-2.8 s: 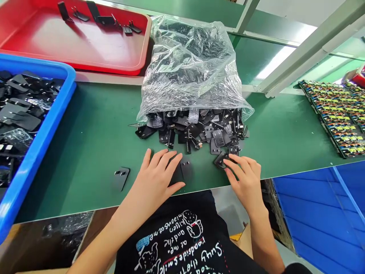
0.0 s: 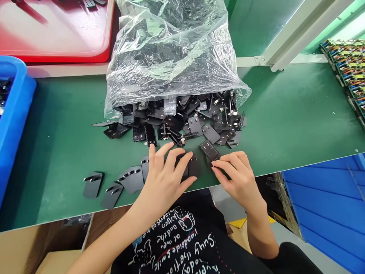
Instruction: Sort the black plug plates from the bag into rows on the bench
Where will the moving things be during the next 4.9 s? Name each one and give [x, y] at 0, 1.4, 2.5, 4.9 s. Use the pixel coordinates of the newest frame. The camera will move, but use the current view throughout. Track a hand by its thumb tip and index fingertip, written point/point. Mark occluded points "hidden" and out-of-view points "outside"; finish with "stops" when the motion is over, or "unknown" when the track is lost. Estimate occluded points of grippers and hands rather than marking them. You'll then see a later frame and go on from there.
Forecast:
black plug plate: hidden [226, 174] [193, 167] [193, 175]
black plug plate: [210, 151] [212, 153] [217, 163] [204, 172]
black plug plate: [193, 167] hidden [49, 30] [49, 30]
right hand: [217, 167]/[212, 168] [222, 177]/[223, 167] [219, 162]/[220, 174] [241, 165]/[243, 151]

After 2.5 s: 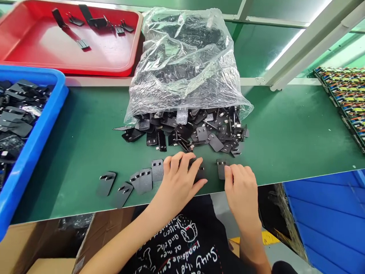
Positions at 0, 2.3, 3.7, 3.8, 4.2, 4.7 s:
black plug plate: [106, 183] [106, 183] [103, 185] [104, 183] [94, 182] [22, 42]
black plug plate: [199, 172] [198, 179] stops
black plug plate: [222, 170] [209, 178] stops
left hand: [203, 177]/[200, 161] [96, 203]/[88, 179] [106, 182]/[103, 166] [111, 190]/[102, 165] [96, 192]/[86, 177] [54, 75]/[0, 17]
right hand: [224, 168]/[224, 181] [244, 172]/[247, 159] [119, 210]/[123, 196] [120, 211]/[124, 197] [162, 205]/[158, 204] [180, 210]/[177, 212]

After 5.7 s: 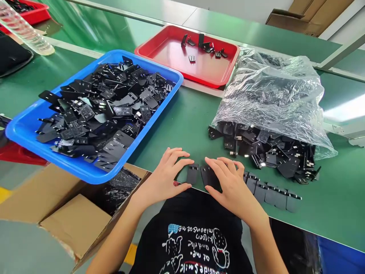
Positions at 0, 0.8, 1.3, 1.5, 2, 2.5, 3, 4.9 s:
black plug plate: [192, 174] [179, 160] [176, 141] [182, 138] [276, 156] [296, 187] [245, 189] [143, 161]
black plug plate: [206, 176] [195, 179] [204, 87] hidden hidden hidden hidden hidden
left hand: [187, 182]/[193, 166] [180, 172]/[177, 149] [176, 156]/[172, 129] [182, 152]/[180, 122] [265, 179]/[305, 111] unknown
right hand: [211, 182]/[205, 161] [192, 185]/[191, 164] [206, 111]/[205, 91] [213, 116]/[211, 110] [293, 164]/[275, 195] [313, 209]/[277, 224] [257, 197]/[239, 213] unknown

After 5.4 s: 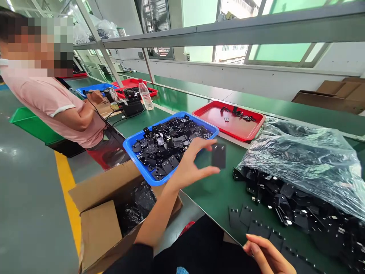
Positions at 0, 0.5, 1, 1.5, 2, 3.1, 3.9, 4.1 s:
black plug plate: [234, 217] [234, 217] [234, 217] [234, 206] [236, 207] [238, 209] [242, 122] hidden
black plug plate: [246, 215] [246, 215] [246, 215] [247, 207] [255, 214] [252, 221] hidden hidden
left hand: [224, 161]/[220, 135] [238, 208]/[242, 184] [232, 221]/[235, 201] [232, 213]/[235, 195] [234, 217]/[239, 194] [240, 226]/[240, 197] [248, 112]/[248, 115] [241, 110]/[239, 111]

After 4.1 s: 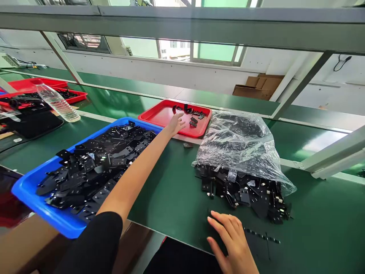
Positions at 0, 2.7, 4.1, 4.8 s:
black plug plate: hidden hidden [208, 226] [219, 215]
black plug plate: hidden hidden [218, 210] [235, 218]
left hand: [185, 114]/[185, 115] [125, 170]/[129, 170] [203, 226]/[213, 217] [217, 219]/[219, 217]

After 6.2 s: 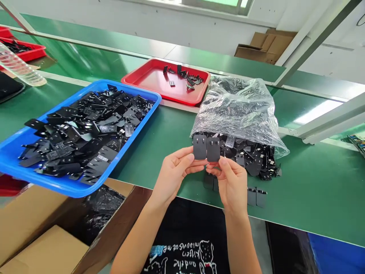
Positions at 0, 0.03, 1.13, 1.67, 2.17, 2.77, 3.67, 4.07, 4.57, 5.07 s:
black plug plate: [200, 147] [200, 147] [200, 153] [194, 153] [183, 84] hidden hidden hidden hidden hidden
black plug plate: [213, 149] [214, 148] [215, 154] [204, 154] hidden hidden hidden hidden hidden hidden
black plug plate: hidden hidden hidden hidden hidden [209, 179] [191, 164] [184, 171] [181, 178] [166, 171]
black plug plate: hidden hidden hidden hidden hidden [219, 181] [202, 166] [195, 171] [193, 174] [177, 167]
left hand: [198, 155]/[201, 149] [198, 154]/[201, 148] [197, 161]/[201, 153] [198, 162]/[198, 160] [194, 81]/[190, 80] [206, 189]/[209, 167] [193, 169]/[191, 152] [188, 174]/[195, 167] [178, 170]/[189, 170] [159, 159]/[179, 158]
right hand: [220, 158]/[213, 160] [220, 158]/[214, 159] [221, 164]/[214, 165] [211, 164]/[206, 166] [229, 174]/[222, 172] [223, 190]/[227, 170] [201, 176]/[200, 154] [196, 180]/[194, 159] [195, 182]/[190, 160] [193, 183]/[191, 158]

